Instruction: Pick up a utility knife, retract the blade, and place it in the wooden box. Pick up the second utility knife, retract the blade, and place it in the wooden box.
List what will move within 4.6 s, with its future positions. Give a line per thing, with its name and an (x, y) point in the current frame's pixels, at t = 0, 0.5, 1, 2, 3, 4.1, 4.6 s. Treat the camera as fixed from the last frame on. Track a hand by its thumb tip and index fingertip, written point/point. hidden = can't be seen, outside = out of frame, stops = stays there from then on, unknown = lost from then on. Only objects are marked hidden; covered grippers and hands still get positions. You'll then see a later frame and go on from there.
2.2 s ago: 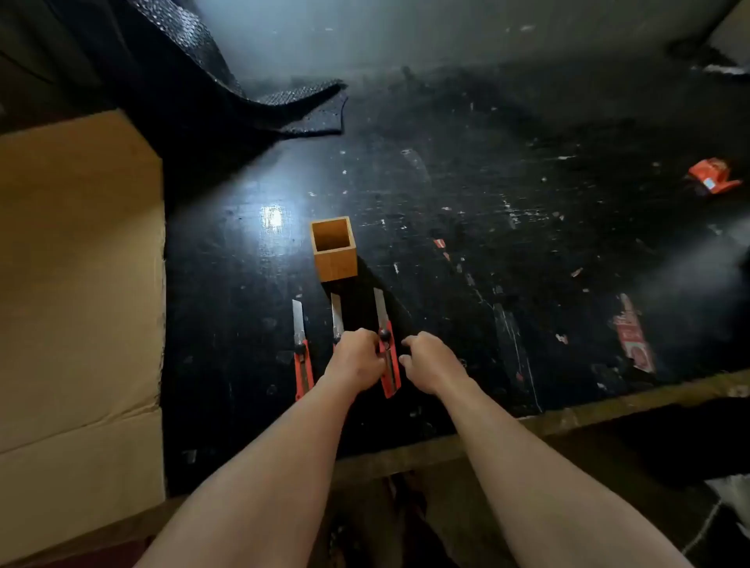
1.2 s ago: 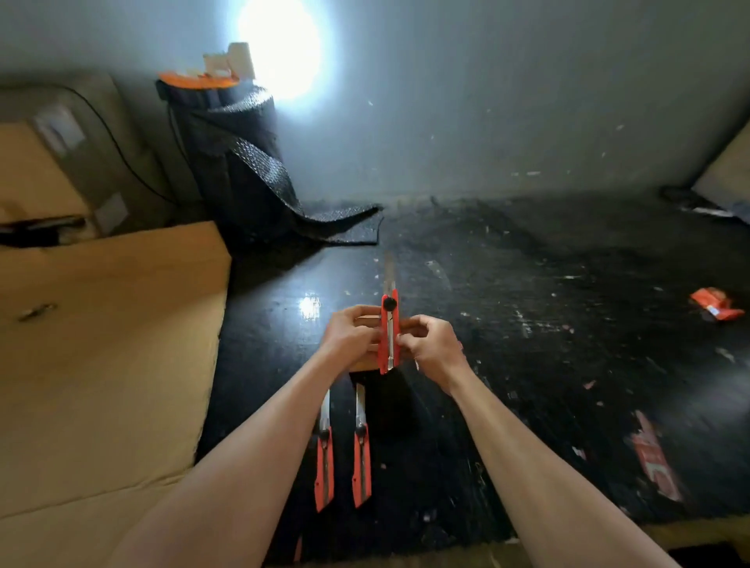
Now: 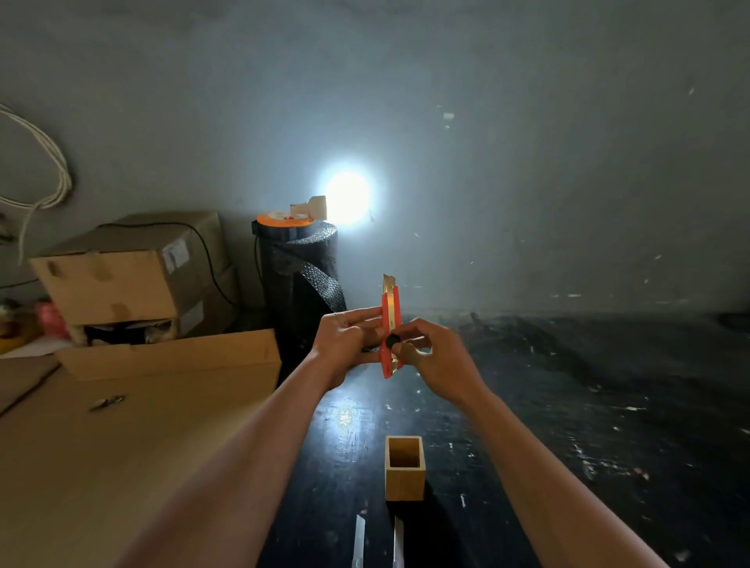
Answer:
orange utility knife: (390, 328) (404, 317) (412, 324) (404, 342) (410, 427) (410, 442) (410, 442)
orange utility knife: (398, 550) (398, 550) (398, 550) (398, 550) (398, 550) (398, 550) outside
left hand: (384, 335)/(391, 313) (398, 326)/(402, 304) (401, 334)/(408, 310) (393, 351)/(398, 327) (411, 462)/(390, 430) (397, 525)/(387, 498) outside
right hand: (394, 341)/(392, 337) (409, 347)/(404, 332) (409, 355)/(417, 342) (404, 366)/(409, 350) (407, 415)/(413, 413) (425, 488)/(426, 478) outside

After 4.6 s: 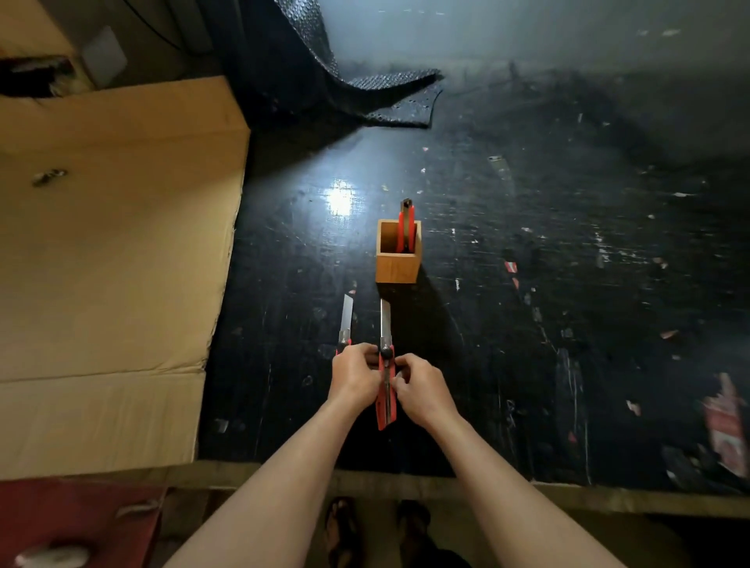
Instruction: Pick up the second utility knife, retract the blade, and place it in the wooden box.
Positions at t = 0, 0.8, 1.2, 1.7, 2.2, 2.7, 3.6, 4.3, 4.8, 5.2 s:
orange utility knife: (386, 370) (405, 182) (416, 13) outside outside outside outside (399, 5) (406, 92) (397, 181)
left hand: (386, 371)/(381, 350) (389, 209)/(401, 167) (395, 68)/(407, 4) (395, 19)/outside (396, 1)/outside (384, 19)/outside (390, 3)/outside (382, 45)/outside (397, 112)/(400, 75) (390, 239)/(368, 204)
right hand: (394, 374)/(391, 360) (423, 192)/(421, 172) (428, 27)/outside outside (412, 22)/(412, 9) (405, 66)/(399, 36) (404, 53)/(410, 27) (392, 74)/(412, 59) (409, 50)/(415, 54) (401, 166)/(401, 161)

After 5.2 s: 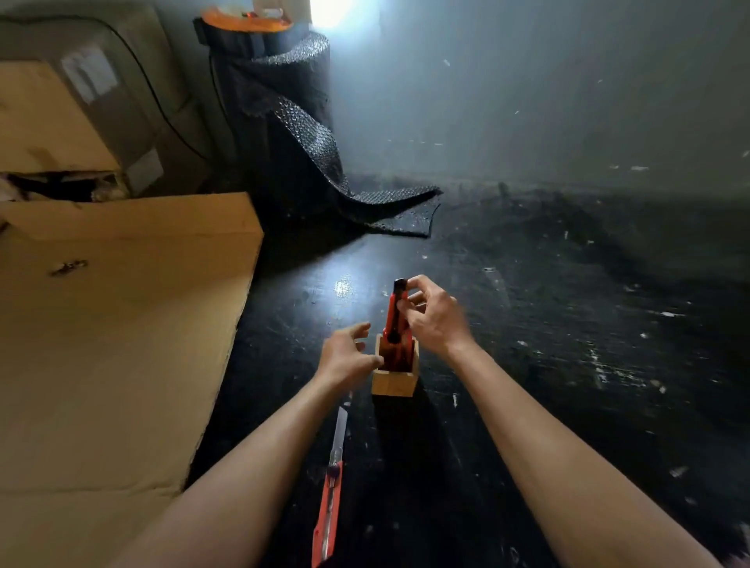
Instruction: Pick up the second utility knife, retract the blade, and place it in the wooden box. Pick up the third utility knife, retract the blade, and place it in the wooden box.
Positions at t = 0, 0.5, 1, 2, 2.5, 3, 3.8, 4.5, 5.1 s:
orange utility knife: (396, 315) (385, 350) (389, 346) stops
orange utility knife: (330, 492) (330, 492) (330, 492) (312, 529) (357, 387) (391, 264) (392, 263) (384, 251) (396, 247)
left hand: (388, 362)/(368, 323) (385, 377)/(379, 349) (368, 387)/(354, 359) (331, 508)/(338, 481) (359, 384)/(367, 351) (378, 289)/(391, 245) (382, 266)/(397, 223) (385, 237)/(392, 201) (391, 230)/(398, 198)
right hand: (400, 298)/(401, 292) (393, 334)/(390, 335) (388, 346)/(391, 336) (335, 501)/(338, 478) (385, 382)/(385, 350) (409, 234)/(400, 202) (399, 267)/(397, 250) (387, 283)/(384, 268) (389, 280)/(401, 264)

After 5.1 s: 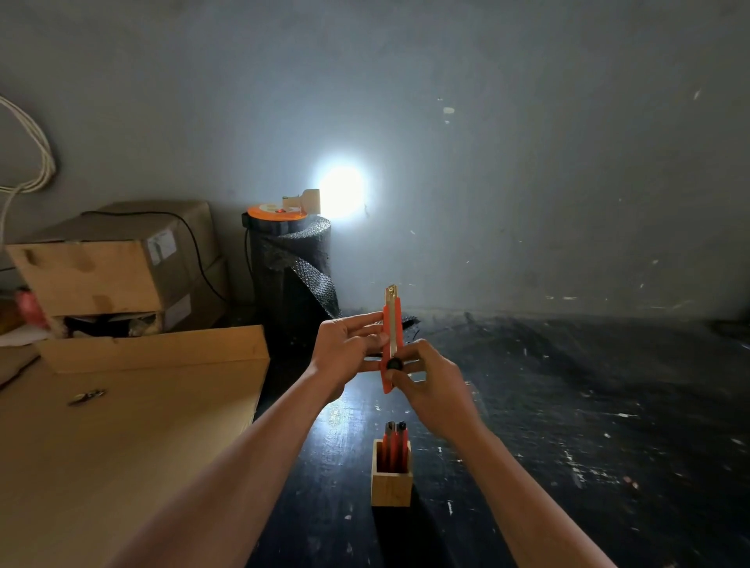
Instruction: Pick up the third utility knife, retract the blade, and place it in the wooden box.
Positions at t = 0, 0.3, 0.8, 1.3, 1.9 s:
orange utility knife: (391, 340) (391, 337) (393, 339) (394, 368) (401, 419)
left hand: (386, 338)/(389, 318) (386, 336)/(388, 317) (387, 341)/(390, 320) (390, 370)/(391, 348) (390, 462)/(370, 431)
right hand: (387, 369)/(393, 357) (391, 368)/(391, 355) (391, 371)/(396, 360) (397, 356)/(402, 335) (404, 407)/(408, 405)

